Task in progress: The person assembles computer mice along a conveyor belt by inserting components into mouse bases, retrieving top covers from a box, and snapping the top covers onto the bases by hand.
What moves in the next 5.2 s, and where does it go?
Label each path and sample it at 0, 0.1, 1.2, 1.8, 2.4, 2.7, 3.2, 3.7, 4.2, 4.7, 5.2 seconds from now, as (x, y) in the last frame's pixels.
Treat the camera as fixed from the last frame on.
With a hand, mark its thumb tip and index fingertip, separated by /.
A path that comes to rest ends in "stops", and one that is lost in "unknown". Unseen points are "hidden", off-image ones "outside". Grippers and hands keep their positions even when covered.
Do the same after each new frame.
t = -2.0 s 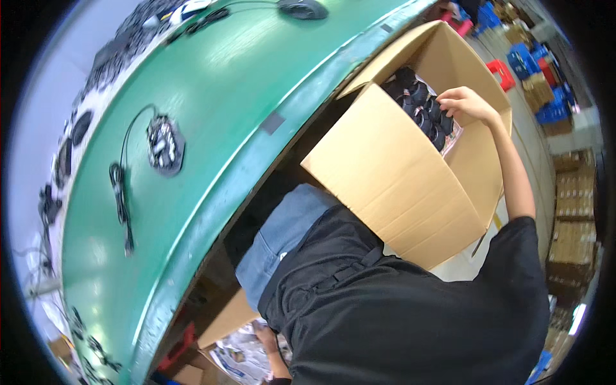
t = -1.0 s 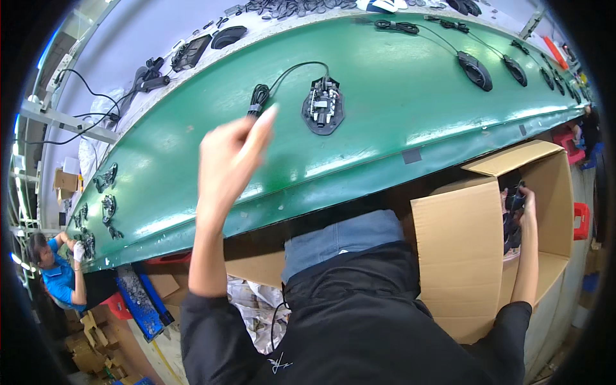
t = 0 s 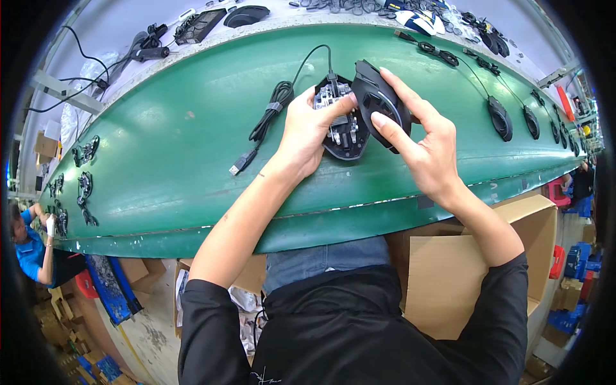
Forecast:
wired mouse base with circuit board: (341, 120) (341, 120) (356, 114) (360, 112) (358, 111) (358, 116) (359, 124) (370, 131) (369, 136) (362, 135) (357, 136)
black mouse top cover: (380, 106) (379, 108) (365, 114) (368, 112) (365, 109) (365, 113) (364, 122) (372, 129) (371, 134) (368, 133) (360, 134)
left hand: (355, 95)/(348, 88) (348, 89)/(350, 88) (332, 82)/(350, 59) (337, 82)/(354, 58) (363, 98)/(355, 60) (346, 81)/(364, 67) (313, 73)/(359, 56) (325, 75)/(369, 63) (325, 81)/(366, 66) (364, 104)/(367, 69) (378, 118)/(367, 74)
right hand: (379, 121)/(388, 75) (377, 123)/(385, 76) (363, 144)/(371, 82) (360, 150)/(366, 88) (361, 154)/(362, 99) (363, 150)/(355, 105) (357, 159)/(352, 106) (365, 164)/(358, 117) (366, 172)/(359, 126) (362, 176)/(356, 129) (357, 176)/(345, 133)

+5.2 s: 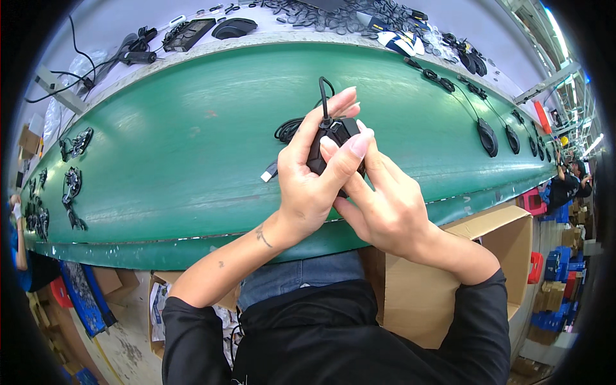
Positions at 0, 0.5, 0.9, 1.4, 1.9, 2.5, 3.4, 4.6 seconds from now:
wired mouse base with circuit board: (334, 154) (331, 151) (338, 156) (335, 148) (331, 138) (328, 132) (341, 159) (343, 134)
black mouse top cover: (338, 151) (335, 149) (341, 155) (338, 147) (333, 135) (332, 126) (347, 144) (350, 112)
left hand: (357, 136)/(348, 93) (332, 113)/(344, 103) (332, 114)/(346, 105) (322, 100)/(341, 93) (301, 89)/(324, 83) (287, 82)/(316, 72) (363, 150)/(382, 125) (328, 113)/(319, 84)
right hand: (334, 193)/(323, 150) (325, 191)/(335, 132) (332, 185)/(355, 127) (334, 182)/(357, 119) (332, 169)/(358, 106) (345, 161)/(341, 133) (358, 188)/(349, 143) (362, 139)/(364, 100)

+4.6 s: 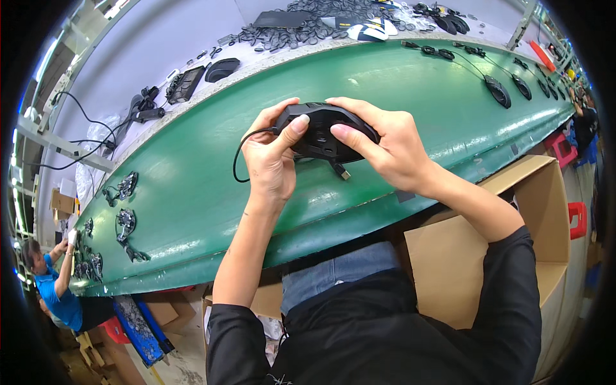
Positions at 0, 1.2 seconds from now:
left hand: (305, 122)/(293, 100) (335, 142)/(307, 94)
right hand: (339, 135)/(332, 101) (344, 154)/(342, 100)

